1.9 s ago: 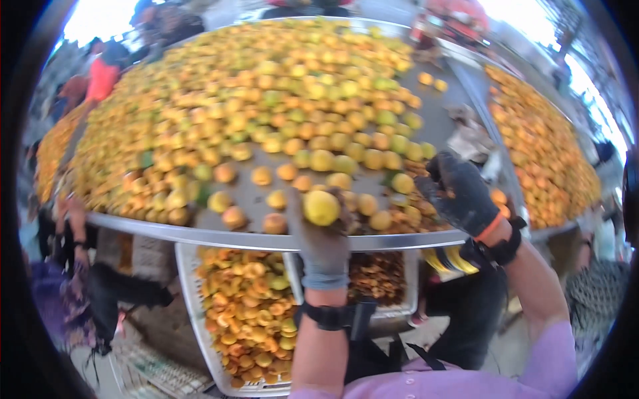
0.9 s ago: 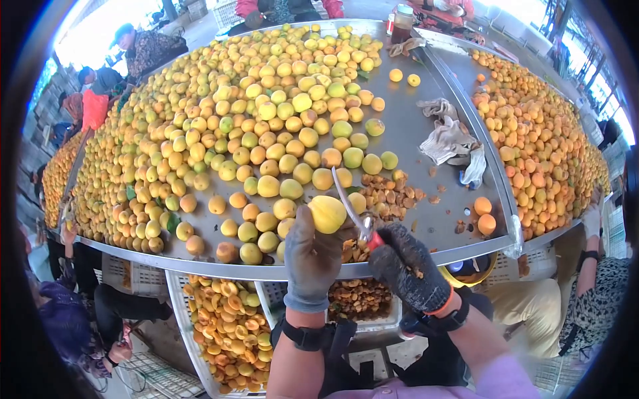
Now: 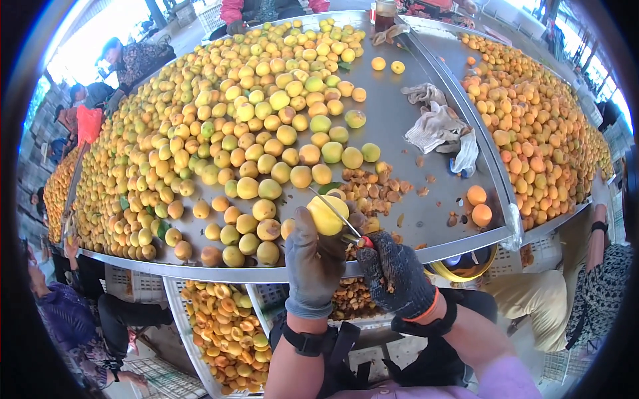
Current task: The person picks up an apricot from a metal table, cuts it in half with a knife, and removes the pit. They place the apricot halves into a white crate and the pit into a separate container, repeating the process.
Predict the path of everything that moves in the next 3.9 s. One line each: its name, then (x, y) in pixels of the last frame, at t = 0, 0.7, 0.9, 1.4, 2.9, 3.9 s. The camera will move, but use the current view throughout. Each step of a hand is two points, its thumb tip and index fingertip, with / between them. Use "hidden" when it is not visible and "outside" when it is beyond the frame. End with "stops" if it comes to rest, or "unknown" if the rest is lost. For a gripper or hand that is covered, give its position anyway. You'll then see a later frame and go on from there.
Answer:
yellow apricot: (327, 214) (340, 228) (339, 234) (336, 234) (322, 244) (320, 235)
red-handled curved knife: (353, 231) (364, 235) (369, 237) (355, 239) (342, 243) (347, 239)
left hand: (296, 211)/(334, 198) (315, 223)/(343, 209) (326, 225)/(336, 217) (325, 223)/(338, 213) (343, 238)/(328, 237) (334, 241)/(318, 211)
right hand: (361, 257)/(371, 249) (375, 257)/(384, 252) (382, 262)/(377, 252) (366, 262)/(378, 256) (364, 282)/(363, 258) (364, 267)/(364, 249)

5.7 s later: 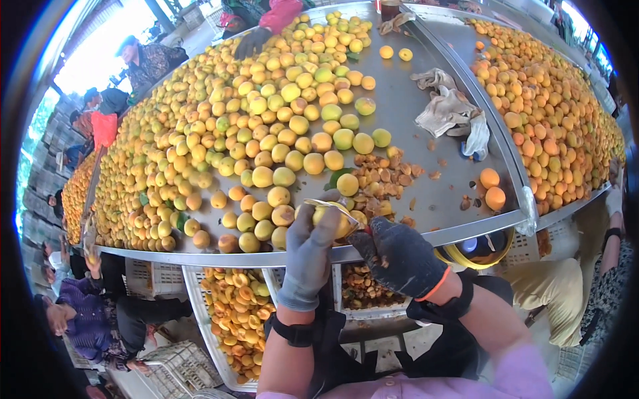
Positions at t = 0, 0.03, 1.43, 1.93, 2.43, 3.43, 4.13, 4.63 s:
yellow apricot: (332, 220) (328, 218) (297, 220) (304, 231) (346, 262) hidden hidden (252, 241)
red-handled curved knife: (358, 223) (357, 222) (330, 234) (387, 195) (392, 199) stops
left hand: (317, 205)/(333, 196) (310, 203)/(331, 196) (305, 220)/(297, 204) (306, 219)/(303, 208) (367, 266)/(339, 213) (277, 205)/(270, 213) (242, 225)/(257, 225) (240, 239)/(250, 209)
right hand: (355, 243)/(373, 239) (356, 243)/(375, 238) (335, 266)/(326, 260) (390, 201)/(398, 184) (357, 264)/(343, 244) (263, 255)/(259, 246) (254, 240)/(256, 227) (250, 255)/(258, 234)

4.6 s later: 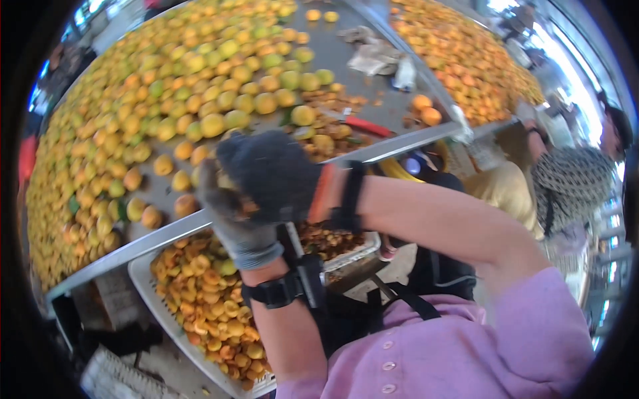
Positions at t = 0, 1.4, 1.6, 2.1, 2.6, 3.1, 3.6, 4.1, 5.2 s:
yellow apricot: (228, 180) (280, 126) (286, 122) (292, 122) (314, 112) (307, 130) (317, 129) (321, 117) (320, 133)
red-handled curved knife: (353, 121) (331, 131) (318, 137) (324, 145) (321, 136) (313, 153) (323, 155) (336, 143) (331, 146)
left hand: (213, 181)/(216, 148) (244, 118)/(281, 107) (249, 115)/(286, 108) (257, 112)/(295, 109) (289, 102)/(305, 97) (299, 103)/(312, 113) (313, 111)/(315, 110) (325, 111)/(287, 99) (337, 139)/(309, 121)
right hand: (230, 195)/(236, 165) (357, 135)/(350, 122) (340, 148)/(335, 134) (344, 156)/(349, 148) (344, 145)/(344, 135) (333, 160)/(338, 153) (341, 165)/(337, 168) (354, 150)/(364, 143) (352, 151)/(362, 147)

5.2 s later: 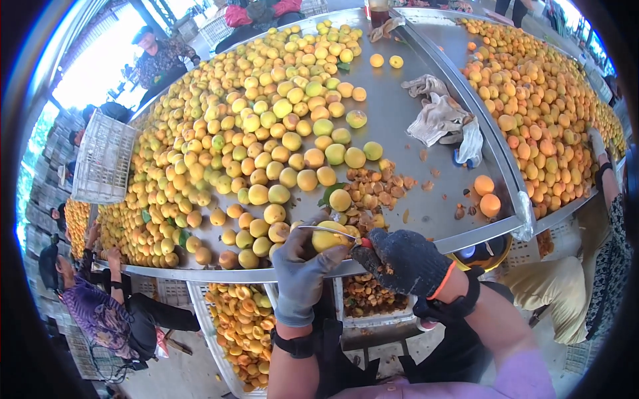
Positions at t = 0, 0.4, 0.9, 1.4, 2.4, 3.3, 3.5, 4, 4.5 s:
yellow apricot: (330, 237) (330, 227) (335, 225) (326, 227) outside (367, 398) (370, 395) (379, 373) (385, 376)
red-handled curved knife: (354, 239) (357, 235) (364, 226) (395, 210) (413, 393) (393, 378) (389, 374) (392, 362) (386, 375)
left hand: (343, 249)/(327, 220) (344, 236)/(324, 212) (322, 228)/(331, 213) (324, 240)/(317, 211) outside/(370, 390) (326, 393)/(373, 375) (328, 389)/(376, 370) (335, 373)/(382, 339) (372, 376)/(392, 339)
right hand: (365, 256)/(378, 252) (370, 255)/(381, 246) (370, 250)/(381, 239) (393, 248)/(394, 234) outside/(417, 398) (387, 398)/(408, 386) outside/(403, 383) (390, 379)/(396, 370) (390, 395)/(379, 389)

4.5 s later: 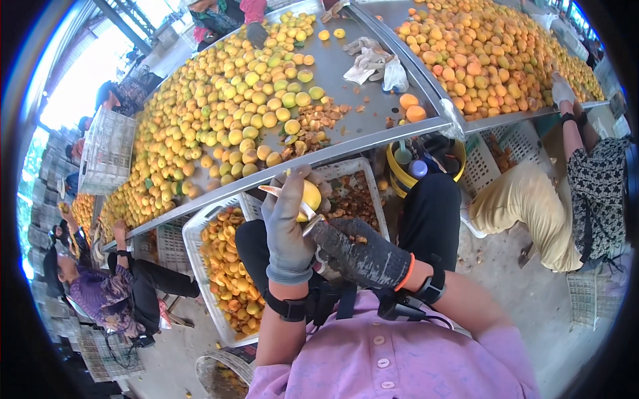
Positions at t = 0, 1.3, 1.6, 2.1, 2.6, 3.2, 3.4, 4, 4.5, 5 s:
yellow apricot: (302, 200) (285, 210) (280, 211) (295, 219) (283, 213) (278, 204) (278, 210) (294, 229) (325, 204) (302, 195)
red-handled curved knife: (312, 215) (296, 222) (326, 229) (325, 230) (309, 223) (316, 220) (345, 223) (343, 246) (348, 219) (321, 209)
left hand: (278, 173)/(305, 171) (272, 194)/(287, 179) (237, 200)/(279, 173) (297, 204)/(293, 176) (282, 194)/(291, 178) (261, 189)/(280, 179) (236, 196)/(282, 168) (283, 238)/(294, 169) (311, 202)/(315, 170) (304, 175)/(305, 164)
right hand: (318, 238)/(314, 241) (303, 249)/(306, 248) (325, 256)/(348, 246) (322, 260)/(338, 241) (306, 255)/(315, 235) (316, 251)/(331, 240) (337, 256)/(357, 238) (333, 274)/(348, 258) (342, 244)/(354, 235) (322, 250)/(315, 228)

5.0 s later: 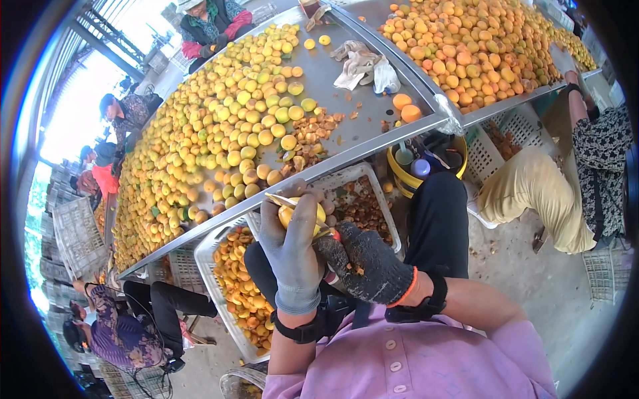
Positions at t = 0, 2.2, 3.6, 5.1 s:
yellow apricot: (303, 216) (321, 168) (286, 148) (296, 145)
red-handled curved knife: (323, 226) (316, 124) (316, 124) (334, 107)
left hand: (301, 196)/(302, 184) (337, 175)/(318, 147) (199, 248)/(200, 250) (284, 138)/(294, 134)
right hand: (330, 266)/(321, 245) (321, 176)/(323, 163) (286, 147)/(285, 152) (331, 129)/(338, 111)

